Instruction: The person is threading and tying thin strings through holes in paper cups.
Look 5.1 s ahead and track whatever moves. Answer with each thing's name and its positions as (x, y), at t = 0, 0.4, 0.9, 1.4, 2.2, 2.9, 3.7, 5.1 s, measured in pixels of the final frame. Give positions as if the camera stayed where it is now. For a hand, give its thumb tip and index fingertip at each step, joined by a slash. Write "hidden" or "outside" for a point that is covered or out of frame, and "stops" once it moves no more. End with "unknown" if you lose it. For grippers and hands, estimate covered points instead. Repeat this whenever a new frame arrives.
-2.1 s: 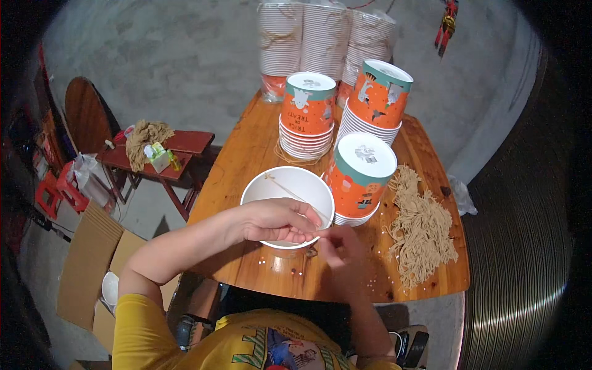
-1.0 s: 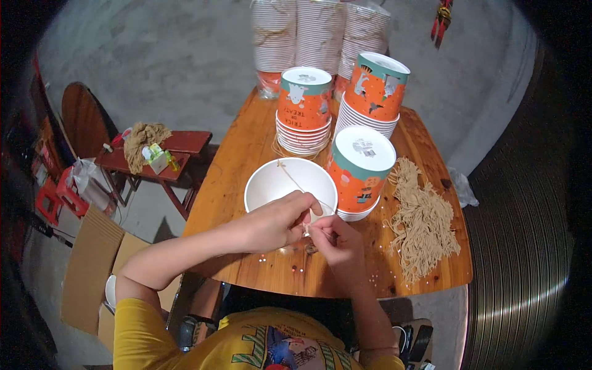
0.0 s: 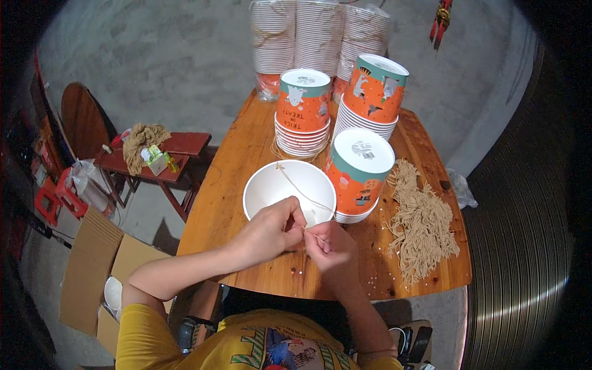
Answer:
orange and teal paper cup: (289, 201) (289, 200) (289, 200) (290, 200) (291, 200) (294, 203) (295, 206) (249, 229)
thin tan string: (303, 195) (308, 196) (312, 201) (312, 202) (309, 194) (310, 197) (320, 199) hidden
left hand: (299, 231)/(296, 225) (302, 231)/(307, 208) (301, 232)/(306, 205) (306, 231)/(305, 205) (309, 234)/(311, 224) (311, 234)/(309, 228) (285, 248)/(282, 239) (245, 182)/(249, 182)
right hand: (306, 237)/(310, 237) (314, 231)/(316, 231) (319, 233)/(319, 227) (319, 233)/(319, 229) (324, 235)/(323, 236) (332, 231)/(333, 230) (331, 231)/(332, 227) (297, 212)/(288, 216)

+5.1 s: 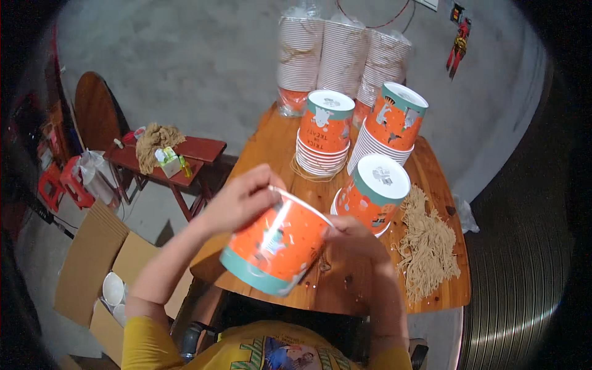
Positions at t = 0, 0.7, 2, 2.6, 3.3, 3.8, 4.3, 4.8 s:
orange and teal paper cup: (276, 242) (284, 163) (338, 80) (354, 62) (332, 110) (326, 119) stops
orange and teal paper cup: (373, 192) (373, 192) (373, 192) (373, 192) (373, 192) (372, 193) (374, 194) (418, 176)
left hand: (275, 198)/(278, 198) (250, 125)/(266, 135) (334, 71)/(315, 46) (350, 50)/(323, 32) (330, 108)/(316, 81) (321, 161)/(309, 136) (354, 234)/(336, 186) (355, 225)/(350, 188)
right hand: (322, 230)/(311, 232) (335, 177)/(312, 169) (321, 151)/(328, 138) (350, 280)/(305, 281) (385, 345)/(367, 319) (367, 193)/(380, 183) (380, 187)/(385, 183) (458, 194)/(459, 197)

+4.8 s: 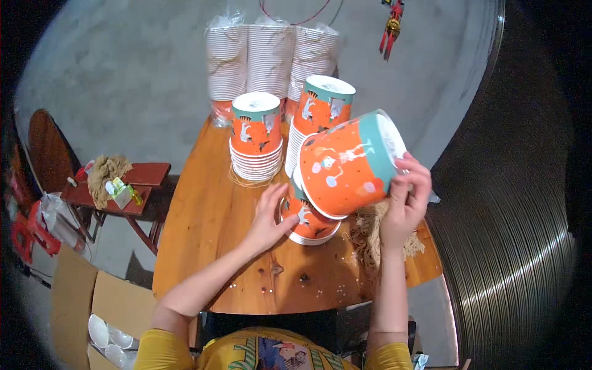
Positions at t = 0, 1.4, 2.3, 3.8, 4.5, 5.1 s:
orange and teal paper cup: (350, 165) (239, 221) (240, 222) (240, 222) (236, 225) (235, 225)
thin tan string: hidden (358, 238) (302, 253) (251, 282) (303, 281) (304, 277)
left hand: (299, 223)/(287, 188) (235, 250)/(240, 243) (272, 290)/(271, 272) (248, 286)/(239, 280) (241, 262)/(251, 246) (245, 252)/(251, 242)
right hand: (393, 175)/(395, 177) (362, 236)/(362, 232) (270, 276)/(264, 275) (256, 284)/(257, 282) (257, 265)/(264, 268) (258, 259)/(263, 259)

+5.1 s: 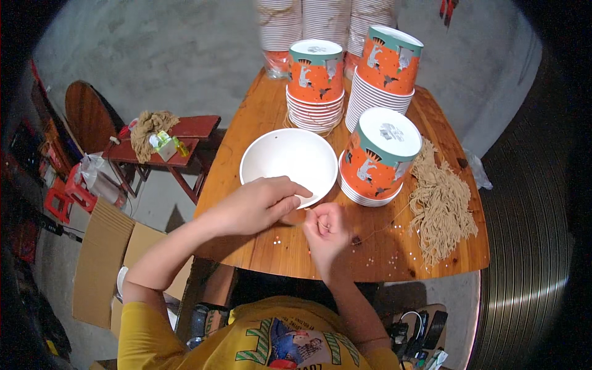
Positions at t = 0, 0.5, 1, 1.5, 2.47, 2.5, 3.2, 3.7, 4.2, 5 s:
thin tan string: (359, 241) (358, 241) (359, 237) (366, 222) (325, 206) (325, 207) (320, 200) (335, 204) (326, 200) (323, 200)
left hand: (297, 204)/(304, 194) (300, 200)/(306, 198) (300, 204)/(298, 203) (314, 191)/(315, 191) (319, 201)/(320, 205) (319, 201)/(321, 205) (307, 201)/(318, 192) (313, 216)/(330, 192) (309, 204)/(319, 191) (309, 202)/(308, 188)
right hand: (309, 214)/(316, 215) (308, 214)/(316, 216) (305, 214)/(312, 216) (311, 229)/(312, 227) (321, 215)/(329, 214) (320, 215)/(329, 214) (327, 208)/(324, 203) (322, 207)/(326, 207) (322, 205)/(325, 204) (320, 203)/(321, 201)

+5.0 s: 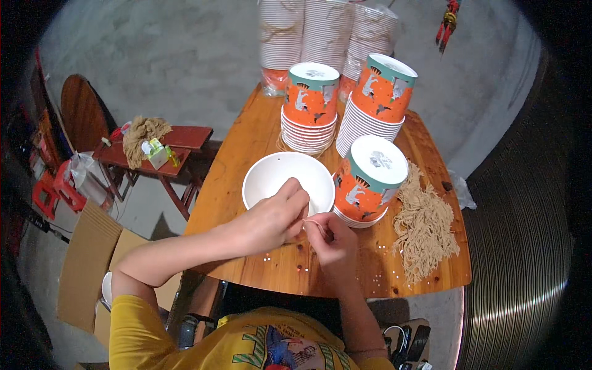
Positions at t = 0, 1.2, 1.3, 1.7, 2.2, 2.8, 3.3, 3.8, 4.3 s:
left hand: (300, 224)/(300, 211) (300, 221)/(295, 219) (300, 221)/(296, 217) (302, 222)/(305, 198) (304, 220)/(306, 197) (305, 222)/(306, 200) (305, 225)/(310, 203) (303, 226)/(303, 221) (306, 223)/(300, 220)
right hand: (310, 224)/(311, 223) (310, 227)/(313, 227) (311, 227)/(313, 226) (312, 223)/(316, 220) (318, 228)/(315, 223) (314, 223)/(315, 220) (316, 226)/(319, 223) (320, 226)/(323, 227) (328, 226)/(327, 225)

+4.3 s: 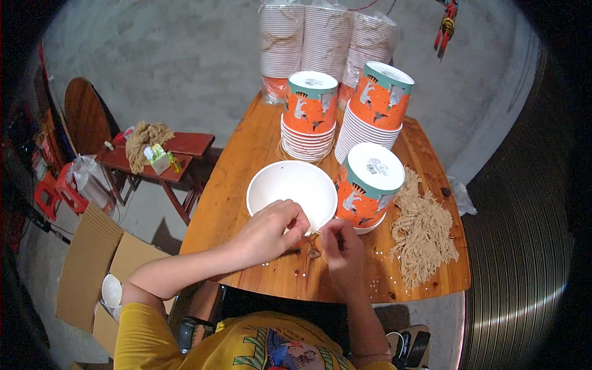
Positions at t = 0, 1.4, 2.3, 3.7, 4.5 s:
orange and teal paper cup: (291, 201) (295, 217) (270, 202) (270, 195) (270, 195)
thin tan string: (314, 233) (282, 227) hidden (305, 203) (303, 190)
left hand: (303, 228)/(297, 226) (279, 240)/(270, 243) (234, 238)/(244, 226) (327, 256)/(323, 240) (314, 228)/(318, 218)
right hand: (324, 231)/(324, 231) (294, 223)/(297, 221) (289, 197)/(286, 194) (360, 223)/(342, 211) (330, 225)/(329, 213)

